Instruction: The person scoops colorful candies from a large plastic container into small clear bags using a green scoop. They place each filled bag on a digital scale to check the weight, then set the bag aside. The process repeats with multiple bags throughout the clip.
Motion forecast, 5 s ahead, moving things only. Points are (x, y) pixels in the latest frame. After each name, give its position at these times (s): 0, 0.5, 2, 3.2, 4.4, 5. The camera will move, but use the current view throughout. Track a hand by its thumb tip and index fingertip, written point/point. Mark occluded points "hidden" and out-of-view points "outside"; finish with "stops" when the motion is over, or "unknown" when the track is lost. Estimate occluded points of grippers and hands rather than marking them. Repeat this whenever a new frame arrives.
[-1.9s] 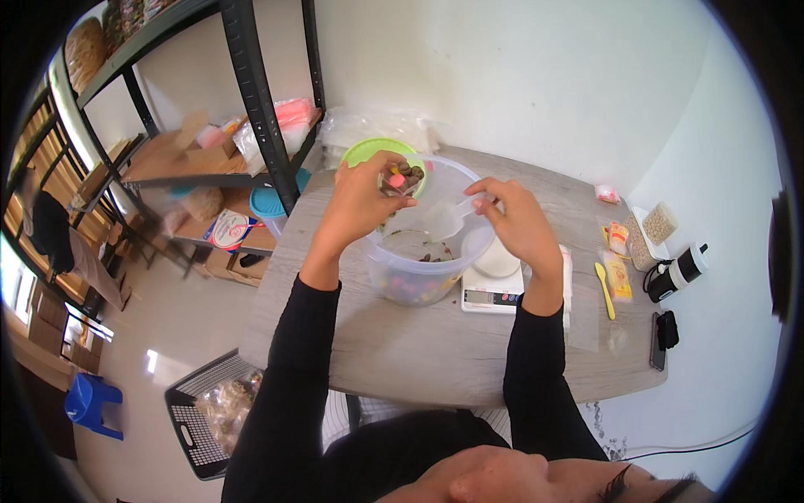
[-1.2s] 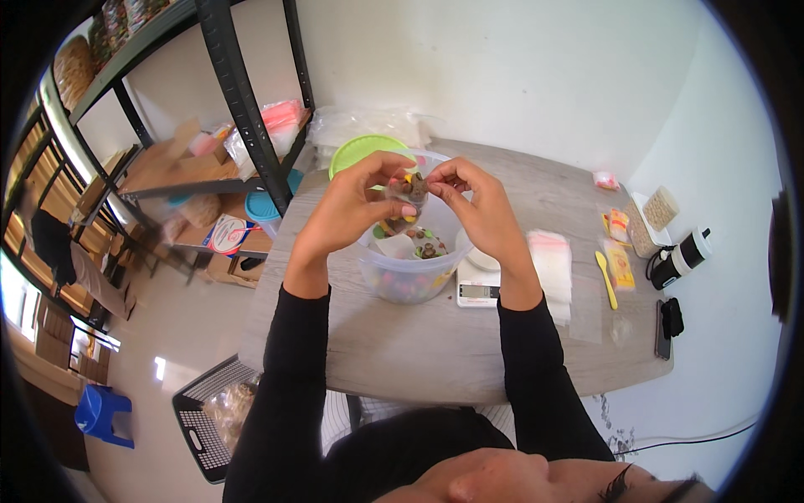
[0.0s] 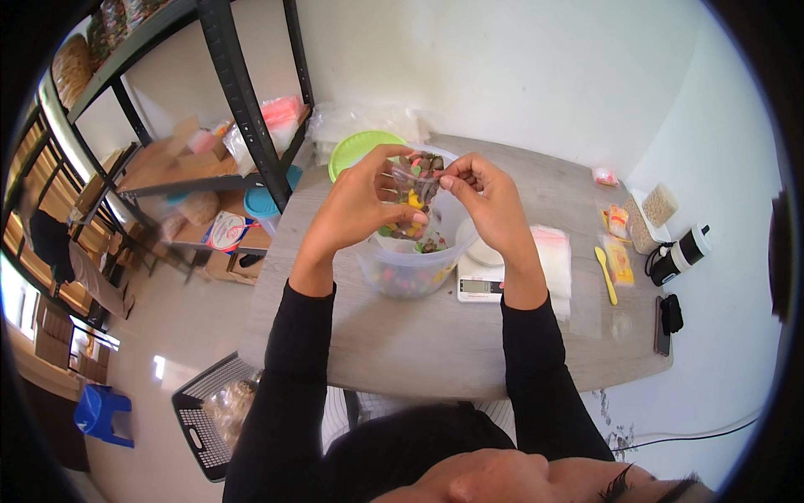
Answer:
small clear zip bag of candies: (415, 195) (417, 197) (409, 186) (417, 208) (433, 224) (418, 224)
left hand: (422, 217)/(411, 157) (418, 204)/(402, 157) (413, 212)/(415, 169) (409, 186)/(408, 183) (411, 204)/(401, 162) (420, 202)/(416, 197)
right hand: (443, 182)/(444, 179) (450, 177)/(454, 167) (447, 180)/(444, 173) (452, 184)/(447, 177) (454, 203)/(454, 199) (432, 207)/(433, 200)

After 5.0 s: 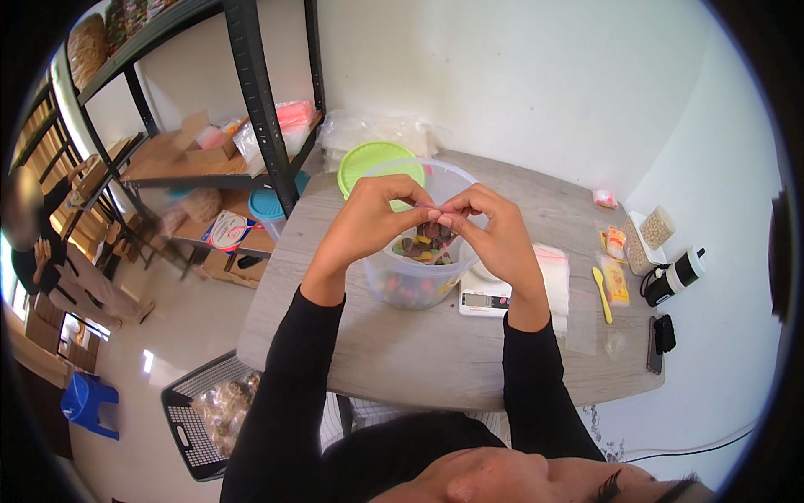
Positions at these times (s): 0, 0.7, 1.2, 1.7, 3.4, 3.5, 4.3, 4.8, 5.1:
small clear zip bag of candies: (428, 236) (539, 211) (505, 255) (505, 255) (428, 161) (427, 161) (437, 187) (425, 204) (428, 202)
left hand: (432, 216)/(427, 210) (392, 174)/(389, 167) (391, 179)/(389, 174) (398, 185)/(395, 178) (433, 205)/(423, 147) (433, 204)/(422, 147) (442, 204)/(439, 167) (427, 180)/(428, 178) (428, 182)/(430, 178)
right hand: (443, 221)/(444, 214) (564, 204)/(560, 205) (534, 247)/(527, 249) (530, 249)/(526, 254) (473, 308)/(475, 304) (485, 298)/(487, 294) (469, 184)/(467, 184) (458, 190)/(460, 189) (459, 190)/(463, 187)

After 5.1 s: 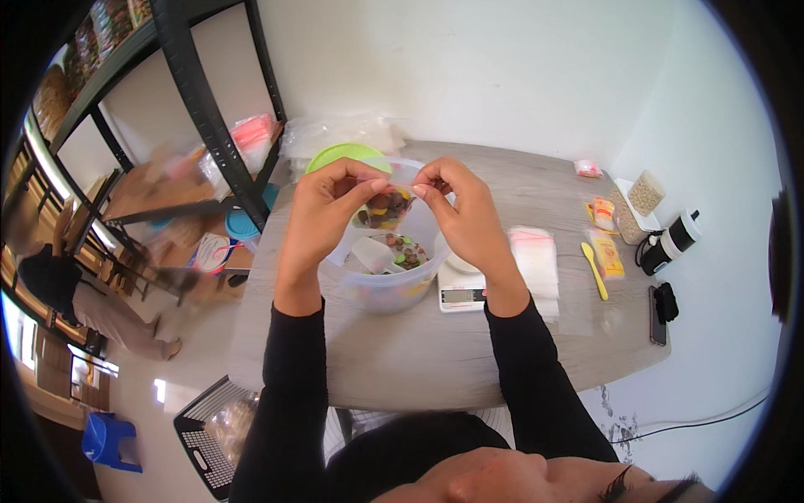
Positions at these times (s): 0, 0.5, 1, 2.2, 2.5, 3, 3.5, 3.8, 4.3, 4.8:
small clear zip bag of candies: (384, 205) (393, 211) (389, 217) (359, 199) (204, 280) hidden hidden hidden hidden hidden
small clear zip bag of candies: hidden hidden hidden hidden hidden hidden (526, 256) (527, 258) (518, 272) (464, 310)
left hand: (380, 184)/(383, 179) (387, 183)/(387, 181) (388, 191)/(388, 192) (346, 160)/(351, 164) (168, 260)/(176, 254) (168, 366)/(168, 359) (428, 363)/(444, 350) (449, 330)/(459, 322) (452, 323)/(460, 292) (450, 311)/(462, 307)
right hand: (416, 187)/(420, 183) (411, 191)/(417, 185) (402, 197)/(409, 192) (475, 159)/(467, 148) (571, 148)/(564, 133) (555, 224)/(553, 217) (537, 259)/(550, 241) (547, 255)/(553, 246) (515, 269)/(515, 269) (467, 326)/(471, 310)

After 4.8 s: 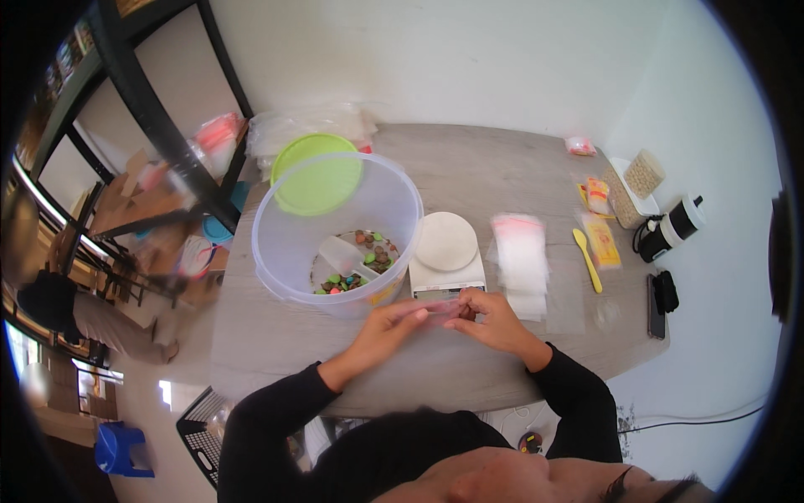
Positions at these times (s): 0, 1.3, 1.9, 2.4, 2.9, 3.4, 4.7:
small clear zip bag of candies: (441, 311) (434, 330) (411, 332) (236, 177) (284, 190) (326, 209) (337, 198)
large clear plastic container: (338, 235) (338, 235) (338, 235) (344, 243) (357, 228) (367, 246) (341, 252)
left hand: (424, 314)/(439, 308) (438, 337)/(440, 331) (428, 393)/(456, 316) (268, 192)/(242, 171) (289, 203)/(272, 174) (317, 221)/(314, 177) (324, 209)/(320, 171)
right hand: (445, 328)/(448, 311) (452, 343)/(452, 336) (443, 360)/(434, 357) (372, 300)/(360, 276) (392, 309)/(392, 301) (359, 237)/(368, 227) (373, 251)/(370, 250)

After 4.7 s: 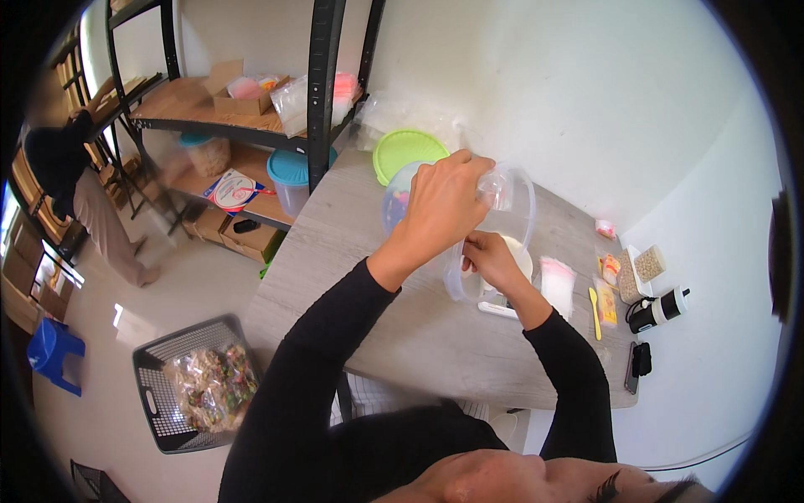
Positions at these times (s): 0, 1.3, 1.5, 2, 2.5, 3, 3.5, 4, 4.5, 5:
small clear zip bag of candies: (496, 190) (401, 138) (431, 146) (437, 158) (432, 165) (427, 164) (420, 171) (411, 159) (379, 168) (443, 168)
translucent plastic scoop: hidden (476, 153) (496, 142) (501, 145) (485, 162) (479, 150) (475, 127) (479, 118) (443, 200) (454, 239)
large clear plastic container: (465, 233) (419, 211) (419, 211) (419, 211) (419, 211) (419, 211) (419, 211) (419, 211) (419, 211) (456, 226)
left hand: (483, 193)/(489, 165) (422, 155)/(400, 118) (453, 179)/(430, 124) (441, 187)/(433, 135) (452, 194)/(436, 141) (449, 196)/(426, 143) (439, 180)/(424, 142) (424, 164)/(412, 125) (389, 152)/(380, 127) (452, 163)/(443, 133)
right hand: (462, 246)/(453, 245) (525, 156)/(511, 155) (544, 152)/(528, 149) (548, 151)/(532, 149) (521, 158)/(516, 158) (501, 125)/(501, 123) (473, 104)/(474, 98) (487, 102)/(489, 93) (457, 188)/(449, 184) (470, 221)/(459, 224)

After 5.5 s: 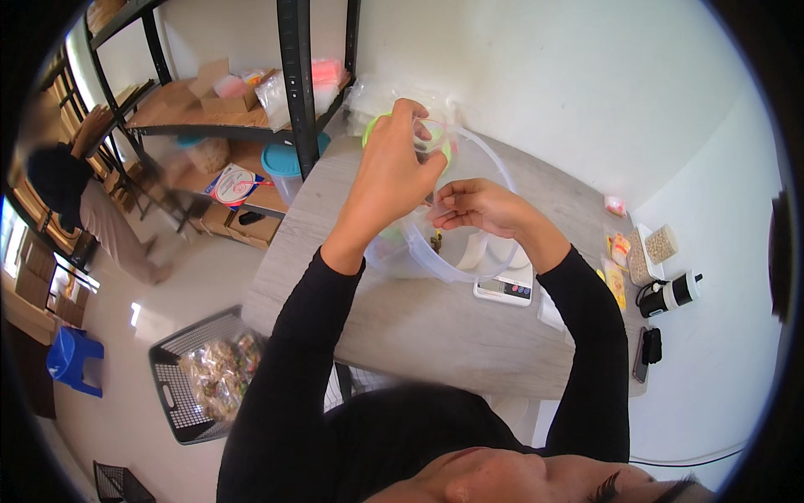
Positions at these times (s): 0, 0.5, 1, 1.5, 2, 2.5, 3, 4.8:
small clear zip bag of candies: (427, 151) (394, 150) (395, 163) (398, 168) (404, 160) (429, 170) (425, 170) (407, 158)
translucent plastic scoop: (428, 223) (455, 198) (450, 125) (436, 130) (446, 193) hidden hidden (394, 227)
large clear plastic container: (446, 214) (426, 202) (422, 209) stops
left hand: (433, 149)/(421, 115) (401, 139)/(385, 114) (397, 166)/(392, 135) (409, 179)/(399, 136) (420, 166)/(398, 128) (447, 193)/(429, 137) (425, 196)/(428, 161) (433, 175)/(424, 138)
right hand: (444, 201)/(431, 206) (505, 164)/(489, 166) (514, 100)/(501, 102) (481, 87)/(469, 95) (471, 160)/(466, 155) (451, 165)/(452, 160) (472, 170)/(470, 163) (469, 172)/(467, 160)

